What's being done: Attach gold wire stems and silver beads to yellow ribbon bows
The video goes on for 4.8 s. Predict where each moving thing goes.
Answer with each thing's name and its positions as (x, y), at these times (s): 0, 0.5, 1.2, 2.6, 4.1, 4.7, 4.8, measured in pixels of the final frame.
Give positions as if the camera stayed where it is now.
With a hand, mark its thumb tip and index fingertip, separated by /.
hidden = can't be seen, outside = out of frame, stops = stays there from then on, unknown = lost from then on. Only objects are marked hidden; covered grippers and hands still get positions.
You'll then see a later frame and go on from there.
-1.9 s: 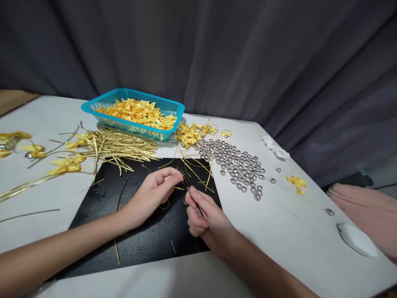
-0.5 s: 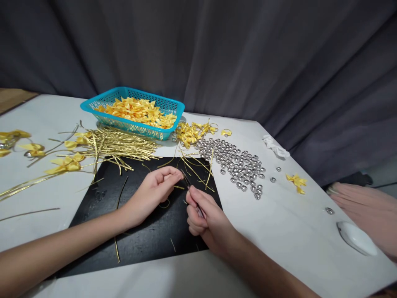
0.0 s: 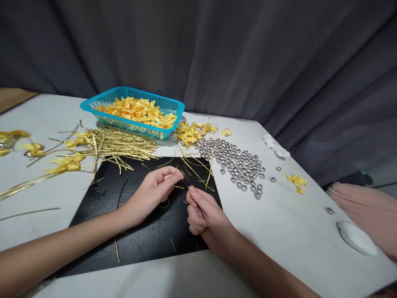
pink thread snips: (194, 199) (195, 199) (206, 183) (190, 187) stops
thin bent gold wire: (178, 187) (178, 187) (178, 187) hidden (161, 179) stops
left hand: (184, 172)/(180, 183) (185, 173)/(181, 184) (184, 172)/(179, 182) (192, 183)/(185, 194) (131, 174)/(133, 180) (110, 196)/(126, 185) (111, 197)/(128, 188)
right hand: (189, 184)/(196, 205) (190, 183)/(196, 205) (193, 182)/(205, 198) (192, 187)/(194, 187) (210, 169)/(213, 174) (180, 158)/(178, 164) (163, 145)/(161, 150)

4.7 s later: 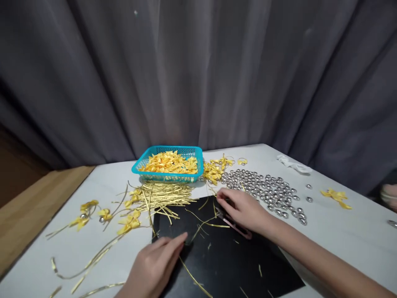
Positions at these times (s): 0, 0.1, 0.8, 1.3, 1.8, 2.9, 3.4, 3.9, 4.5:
yellow ribbon bow: hidden hidden hidden (180, 153) (203, 213) (214, 233) (221, 236) (216, 228) (223, 240)
left hand: (174, 248)/(185, 234) (175, 249)/(187, 237) (173, 244)/(187, 237) (173, 240)/(185, 235) (190, 236)/(185, 215) (214, 230)/(213, 228) (219, 245)/(219, 235) (213, 232)/(214, 236) (216, 237)/(215, 240)
right hand: (219, 198)/(218, 204) (203, 191)/(201, 195) (184, 166)/(185, 163) (175, 155)/(176, 152) (201, 204)/(202, 203) (220, 233)/(219, 234) (220, 239)/(217, 232) (217, 234)/(216, 229) (223, 233)/(224, 232)

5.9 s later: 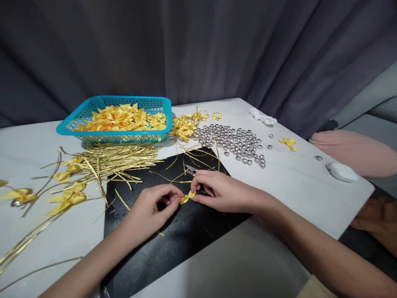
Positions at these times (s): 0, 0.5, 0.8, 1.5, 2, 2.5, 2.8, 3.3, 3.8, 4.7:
right hand: (196, 195)/(194, 195) (186, 199)/(185, 199) (187, 197)/(185, 198) (197, 201)/(197, 207) (197, 194)/(194, 198) (201, 193)/(199, 195) (197, 195)/(198, 197) (196, 201)/(199, 197) (199, 198)/(200, 201) (191, 188)/(195, 193)

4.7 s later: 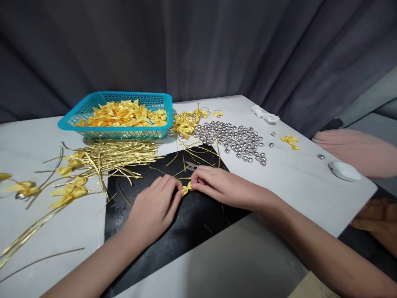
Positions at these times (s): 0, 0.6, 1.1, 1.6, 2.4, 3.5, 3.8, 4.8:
left hand: (180, 190)/(180, 193) (180, 188)/(180, 193) (176, 183)/(172, 183) (181, 190)/(172, 184) (182, 187)/(181, 185) (183, 195)/(181, 197) (183, 195)/(182, 198) (184, 192)/(182, 191)
right hand: (191, 184)/(194, 189) (194, 181)/(198, 188) (180, 183)/(186, 182) (178, 193)/(181, 199) (182, 181)/(187, 183) (193, 192)/(192, 193) (191, 194)/(193, 196) (188, 188)/(191, 191)

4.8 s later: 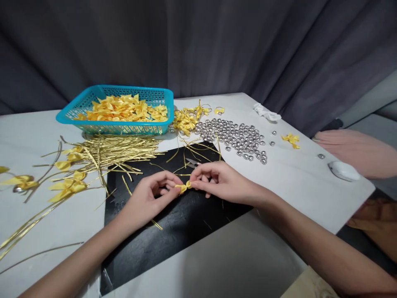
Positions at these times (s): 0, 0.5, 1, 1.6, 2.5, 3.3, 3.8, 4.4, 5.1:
yellow ribbon bow: (185, 187) (187, 183) (182, 174) hidden hidden hidden hidden hidden hidden
yellow ribbon bow: hidden hidden hidden hidden (147, 162) (170, 188) (175, 177) (181, 184) (185, 200)
left hand: (185, 189)/(182, 188) (183, 186)/(181, 185) (171, 171)/(170, 170) (170, 174)/(169, 173) (152, 166)/(151, 155) (178, 187)/(177, 200) (177, 182)/(170, 196) (176, 184)/(183, 184) (177, 194)/(179, 201)
right hand: (189, 184)/(191, 188) (190, 178)/(193, 183) (184, 169)/(192, 170) (125, 99)/(127, 93) (127, 143)/(138, 145) (176, 186)/(165, 178) (177, 179)/(182, 179) (182, 180)/(183, 181) (186, 192)/(189, 196)

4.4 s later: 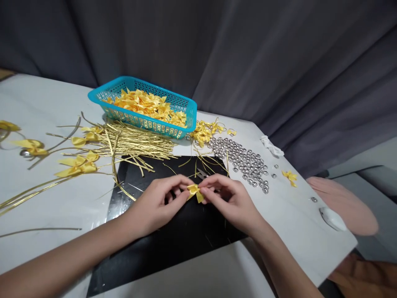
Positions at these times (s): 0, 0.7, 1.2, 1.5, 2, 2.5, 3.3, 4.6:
yellow ribbon bow: (196, 193) (196, 210) (196, 208) (198, 207) (194, 209) (194, 190) (191, 197) (131, 104)
left hand: (192, 192)/(195, 193) (189, 202)/(188, 210) (189, 202)/(184, 210) (191, 204)/(186, 210) (188, 202)/(182, 212) (185, 191)/(182, 199) (186, 193)/(181, 203) (126, 99)/(120, 93)
right hand: (200, 189)/(198, 191) (199, 203)/(199, 208) (203, 201)/(206, 210) (202, 197)/(203, 206) (203, 201)/(205, 210) (201, 182)/(212, 197) (196, 190)/(194, 178) (168, 181)/(162, 182)

